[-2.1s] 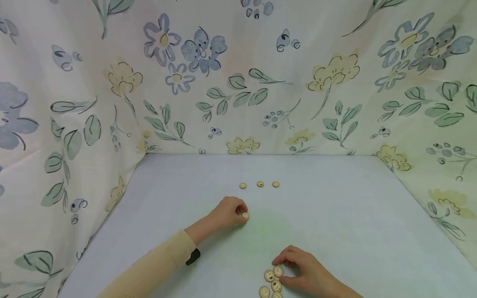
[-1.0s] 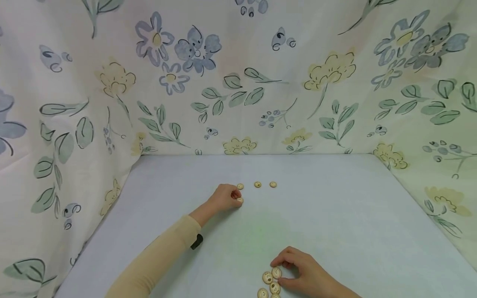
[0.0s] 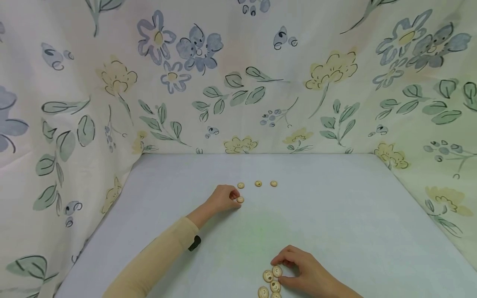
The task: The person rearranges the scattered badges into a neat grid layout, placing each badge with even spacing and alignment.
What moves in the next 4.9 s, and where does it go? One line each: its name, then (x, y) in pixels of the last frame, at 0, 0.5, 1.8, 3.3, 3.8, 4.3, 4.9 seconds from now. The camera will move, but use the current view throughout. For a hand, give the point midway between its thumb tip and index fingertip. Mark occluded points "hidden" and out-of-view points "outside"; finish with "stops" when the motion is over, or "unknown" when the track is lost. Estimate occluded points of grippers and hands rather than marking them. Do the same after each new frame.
left hand: (239, 203) (239, 212) (267, 292) outside outside (265, 297) (264, 289)

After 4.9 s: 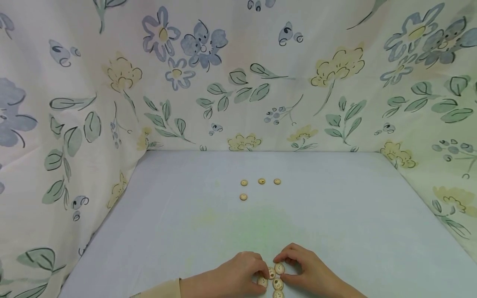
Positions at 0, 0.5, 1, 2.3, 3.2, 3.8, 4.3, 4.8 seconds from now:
round wooden badge: (262, 281) (261, 254) (259, 217) (262, 197) stops
left hand: (266, 286) (265, 259) (262, 221) (263, 199) (267, 198) (276, 246) (274, 273) (269, 275)

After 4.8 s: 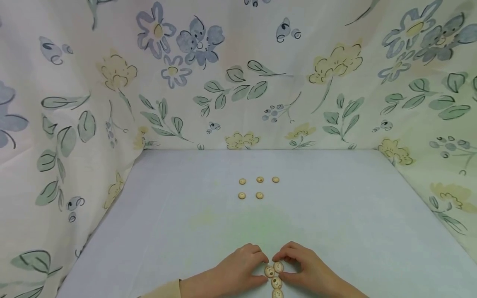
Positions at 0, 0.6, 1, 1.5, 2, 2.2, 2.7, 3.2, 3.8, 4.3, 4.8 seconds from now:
round wooden badge: (278, 267) (278, 267) (278, 267) (278, 267) (278, 267) (279, 268) (279, 256) (281, 220) (278, 196) stops
right hand: (275, 270) (275, 269) (276, 270) (276, 270) (276, 270) (277, 270) (278, 259) (280, 222) (278, 198) stops

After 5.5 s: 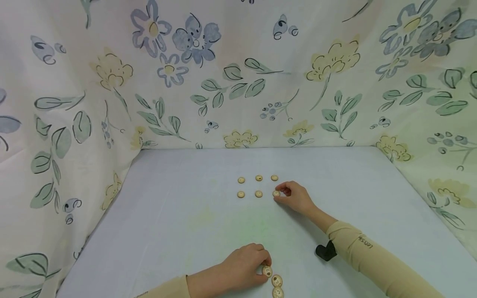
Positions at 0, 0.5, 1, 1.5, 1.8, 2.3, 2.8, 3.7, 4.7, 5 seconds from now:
right hand: (276, 195) (278, 195) (279, 196) (277, 217) (276, 236) (276, 268) (276, 279) (276, 285) stops

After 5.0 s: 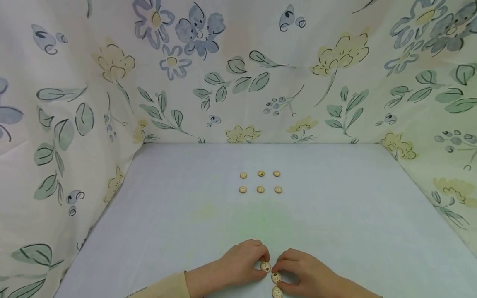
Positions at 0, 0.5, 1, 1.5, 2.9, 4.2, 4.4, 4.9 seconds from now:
round wooden badge with dark mark: (277, 277) (278, 273) (281, 217) (281, 206) stops
right hand: (275, 281) (277, 275) (281, 220) (281, 207) (281, 224) (280, 281) (278, 292) (276, 297)

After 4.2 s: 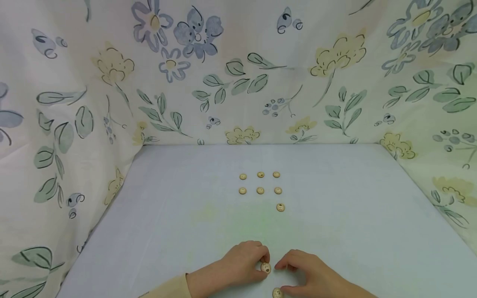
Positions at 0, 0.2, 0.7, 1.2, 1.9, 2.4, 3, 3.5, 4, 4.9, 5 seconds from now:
round wooden badge: (277, 293) (277, 293) (277, 293) (277, 293) (277, 256) (263, 218) (261, 208) stops
right hand: (279, 282) (278, 292) (276, 297) outside (276, 260) (263, 221) (260, 211) (260, 211) (260, 211) (265, 226) (267, 230)

